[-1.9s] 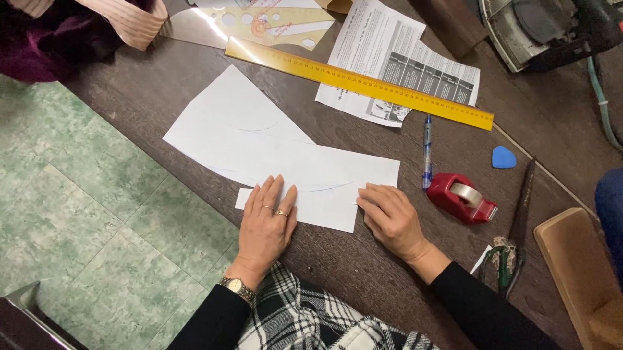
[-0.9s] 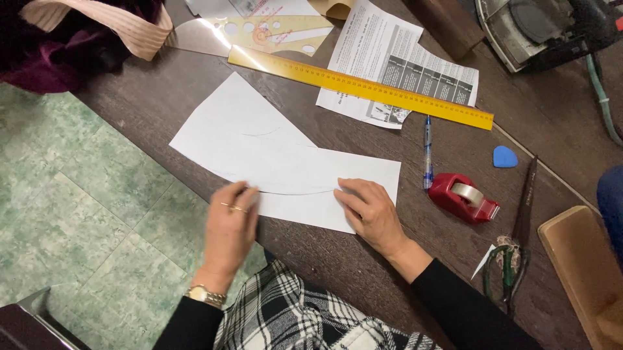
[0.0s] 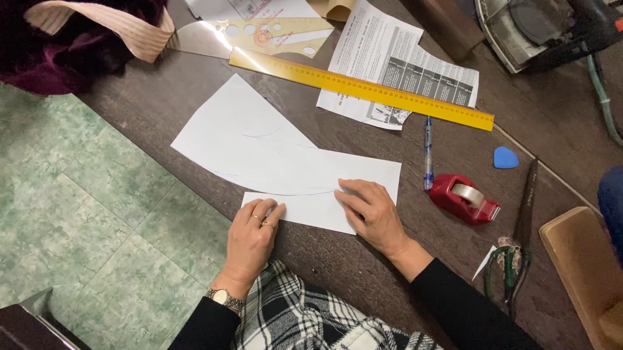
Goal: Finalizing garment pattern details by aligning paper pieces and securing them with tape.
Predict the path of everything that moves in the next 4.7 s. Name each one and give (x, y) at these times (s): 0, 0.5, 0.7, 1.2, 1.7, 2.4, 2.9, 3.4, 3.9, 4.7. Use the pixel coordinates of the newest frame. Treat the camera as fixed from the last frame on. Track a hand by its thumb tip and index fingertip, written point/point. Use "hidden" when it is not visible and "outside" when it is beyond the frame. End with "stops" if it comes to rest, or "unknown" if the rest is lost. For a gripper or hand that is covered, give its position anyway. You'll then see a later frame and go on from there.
long strip of clear tape: hidden hidden hidden hidden hidden hidden hidden hidden (489, 206) (509, 206)
left hand: (276, 215)/(283, 208) (276, 215)/(282, 207) (281, 220)/(286, 210) (277, 221)/(286, 210) (293, 216)/(298, 199) (310, 201)/(324, 192) (322, 199)/(331, 195) (428, 207)/(451, 182) (457, 214)/(471, 190) (459, 213)/(475, 185)
right hand: (344, 204)/(336, 196) (344, 203)/(338, 192) (348, 202)/(341, 191) (347, 204)/(340, 194) (349, 205)/(338, 195) (352, 204)/(340, 194) (401, 202)/(394, 190) (512, 203)/(504, 200) (499, 217)/(502, 219) (521, 208)/(540, 224)

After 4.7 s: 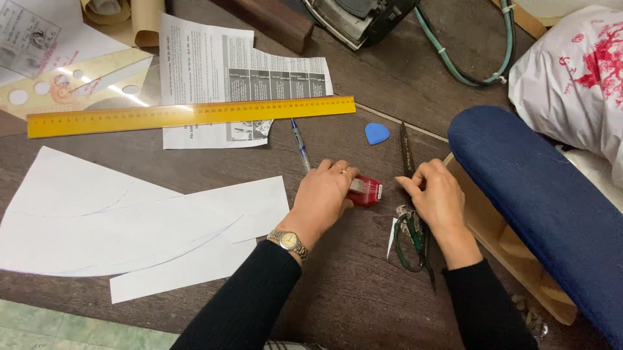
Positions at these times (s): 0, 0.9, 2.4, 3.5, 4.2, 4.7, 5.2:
long strip of clear tape: (388, 182) (386, 185) (309, 308) (233, 264) (191, 233) (153, 255) (131, 274)
left hand: (349, 206)/(353, 174) (351, 209)/(353, 175) (276, 269)/(316, 283) (205, 284)/(201, 286) (150, 254)/(145, 256) (108, 269)/(112, 269) (83, 287)/(63, 280)
right hand: (399, 180)/(417, 190) (393, 183)/(408, 194) (347, 277)/(359, 317) (255, 258)/(260, 257) (226, 229)/(230, 220) (191, 245)/(190, 233) (173, 262)/(169, 229)

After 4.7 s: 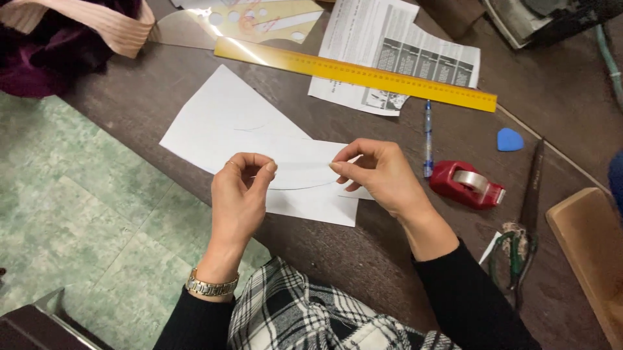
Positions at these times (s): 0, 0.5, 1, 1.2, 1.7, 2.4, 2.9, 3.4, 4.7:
long strip of clear tape: (303, 166) (277, 177) (283, 186) (283, 187) (284, 187) (288, 188) stops
left hand: (271, 164)/(271, 166) (244, 173)/(233, 162) (255, 188)/(249, 180) (255, 188)/(251, 180) (256, 190)/(252, 183) (263, 192)/(259, 185) (260, 191)/(260, 184) (266, 190)/(271, 179) (331, 221)/(320, 181)
right hand: (333, 169)/(334, 160) (308, 180)/(310, 153) (310, 189)/(313, 177) (311, 189)/(313, 178) (312, 189)/(315, 179) (315, 189)/(319, 180) (317, 189)/(320, 182) (317, 189)/(320, 182) (369, 181)/(379, 183)

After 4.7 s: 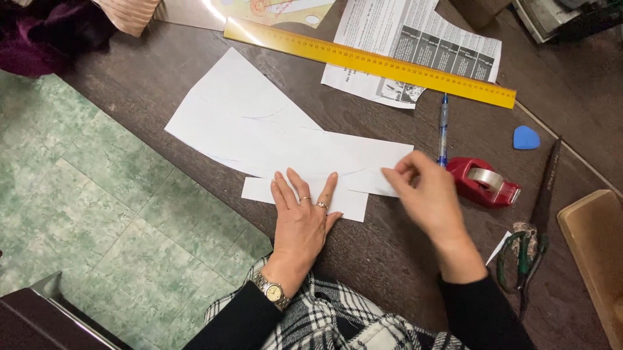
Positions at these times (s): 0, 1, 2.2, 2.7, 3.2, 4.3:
short strip of clear tape: hidden hidden (525, 201) (398, 218) (354, 217) (345, 177)
left hand: (342, 214)/(333, 173) (438, 207)/(459, 162) (517, 191)/(509, 156) (403, 223)/(387, 219) (347, 214)/(341, 220) (333, 170)/(327, 173)
right hand: (385, 174)/(395, 177) (543, 184)/(534, 178) (531, 206)/(529, 205) (396, 222)/(405, 230) (362, 223)/(363, 217) (354, 189)/(355, 183)

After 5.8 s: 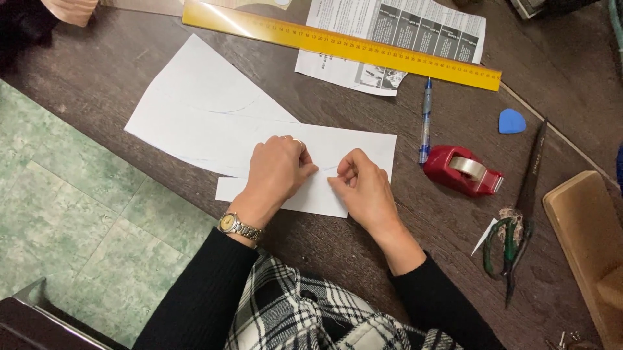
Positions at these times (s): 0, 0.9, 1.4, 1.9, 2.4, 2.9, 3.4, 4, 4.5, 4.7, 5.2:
left hand: (309, 166)/(305, 167) (310, 178)/(303, 184) (312, 175)/(304, 181) (312, 174)/(304, 180) (310, 170)/(304, 174) (310, 167)/(307, 170) (311, 167)/(306, 167) (312, 168)/(307, 167) (323, 176)/(301, 161) (319, 172)/(299, 165) (315, 164)/(299, 167)

